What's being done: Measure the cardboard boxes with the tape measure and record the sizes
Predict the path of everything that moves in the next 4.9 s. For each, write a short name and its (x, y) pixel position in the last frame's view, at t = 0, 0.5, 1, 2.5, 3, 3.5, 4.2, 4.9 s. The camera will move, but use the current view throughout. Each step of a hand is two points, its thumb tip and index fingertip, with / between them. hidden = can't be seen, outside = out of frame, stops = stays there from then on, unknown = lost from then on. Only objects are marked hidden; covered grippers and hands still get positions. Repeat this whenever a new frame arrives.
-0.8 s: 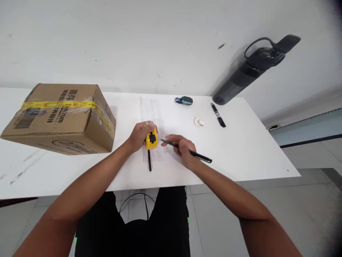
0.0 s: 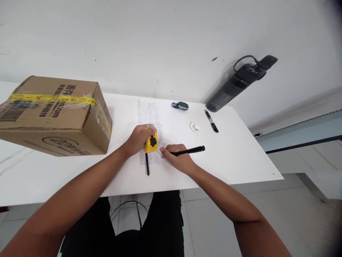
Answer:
yellow tape measure: (151, 141) (151, 144) (152, 143) (152, 143) (152, 144) (152, 143) (152, 142) (142, 147)
slim black pen: (183, 152) (182, 152) (184, 152) (184, 148) (185, 150) (190, 155) (163, 144) (159, 141)
left hand: (156, 128)/(151, 137) (158, 132)/(153, 139) (159, 132)/(152, 139) (158, 132)/(152, 138) (158, 132)/(152, 138) (158, 132)/(153, 139) (158, 130)/(153, 138) (142, 135)/(139, 142)
right hand: (159, 148)/(173, 158) (161, 146)/(170, 159) (161, 145)/(171, 159) (163, 144)/(178, 155) (163, 145)/(175, 158) (168, 143)/(169, 154) (168, 140)/(170, 127) (162, 136)/(162, 122)

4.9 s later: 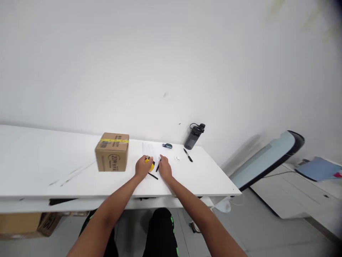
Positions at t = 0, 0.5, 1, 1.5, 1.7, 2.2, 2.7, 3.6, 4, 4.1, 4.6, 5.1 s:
yellow tape measure: (150, 165) (136, 190) (138, 243) (153, 196) (137, 151) (111, 156) (154, 162) (121, 142) (128, 141) (126, 140) (122, 144) (121, 151)
small cardboard box with yellow tape: (113, 151) (113, 151) (114, 155) (119, 164) (120, 177) (122, 182) (127, 173) (123, 179) (122, 177) (127, 176) (128, 179) (126, 180)
left hand: (150, 158)/(148, 163) (131, 174)/(135, 178) (114, 169)/(116, 146) (115, 175)/(121, 151) (116, 175)/(113, 154) (111, 167)/(109, 161) (108, 164)/(113, 161) (107, 160)/(94, 152) (122, 146)/(124, 146) (123, 149)/(124, 149) (122, 149)/(121, 148) (121, 150)/(120, 146)
right hand: (161, 163)/(160, 155) (125, 207)/(133, 177) outside/(133, 253) (147, 209)/(147, 194) (131, 161)/(133, 156) (106, 164)/(114, 152) (152, 172)/(157, 161) (115, 147)/(125, 144) (122, 146)/(131, 139) (120, 146)/(129, 133) (114, 147)/(120, 143) (113, 155)/(121, 141)

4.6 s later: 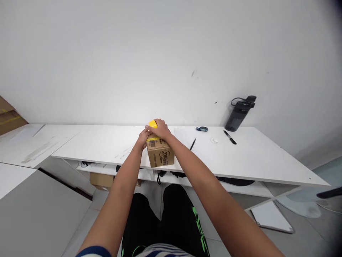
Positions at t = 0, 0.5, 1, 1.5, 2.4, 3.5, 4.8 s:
yellow tape measure: (153, 125) (153, 130) (160, 157) (163, 159) (164, 158) (159, 149) (159, 124)
right hand: (147, 127)/(151, 124) (147, 132)/(151, 122) (152, 162)/(159, 141) (157, 161)/(163, 145) (156, 160)/(161, 147) (152, 151)/(155, 141) (156, 119)/(159, 117)

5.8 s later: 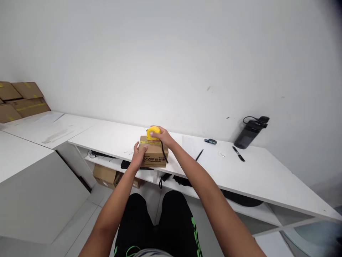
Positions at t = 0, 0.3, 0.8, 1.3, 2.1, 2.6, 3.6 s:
yellow tape measure: (153, 133) (148, 136) (178, 143) (152, 138) (184, 170) (192, 148) (194, 144)
slim black pen: (199, 155) (199, 155) (199, 155) (199, 155) (199, 155) (199, 155) (213, 151)
small cardboard box with yellow tape: (153, 152) (157, 155) (157, 152) (156, 157) (158, 139) stops
left hand: (145, 146)/(139, 143) (149, 145)/(145, 138) (148, 144)/(145, 139) (145, 146)/(143, 141) (152, 134)/(147, 130) (191, 139)/(197, 148) (194, 135)/(195, 141)
right hand: (150, 134)/(151, 128) (145, 138)/(145, 132) (176, 146)/(174, 139) (151, 143)/(154, 138) (185, 169)/(182, 167) (205, 150)/(197, 150) (214, 145)/(214, 146)

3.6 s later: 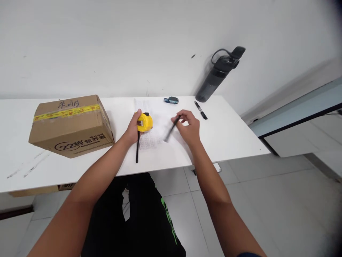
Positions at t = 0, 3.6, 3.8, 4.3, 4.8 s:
yellow tape measure: (144, 123) hidden (151, 128) stops
slim black pen: (172, 128) (183, 132) (184, 132) (180, 131) (179, 132)
right hand: (173, 119)/(173, 118) (165, 131)/(170, 142) (163, 132)/(169, 140) stops

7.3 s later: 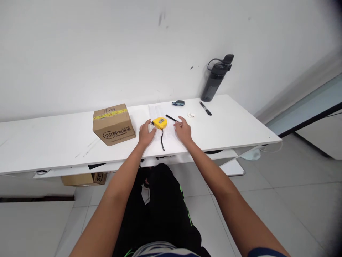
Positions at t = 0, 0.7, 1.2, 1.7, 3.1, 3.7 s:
yellow tape measure: (160, 123) (164, 126) (163, 126) (162, 130) (82, 138) (118, 142)
small cardboard box with yellow tape: (114, 124) (114, 124) (114, 124) (111, 128) (124, 148) (121, 145)
left hand: (154, 129)/(152, 121) (153, 132)/(154, 125) (153, 131)/(154, 125) (137, 130)/(136, 114) (96, 149)/(95, 138) (97, 149)/(93, 138)

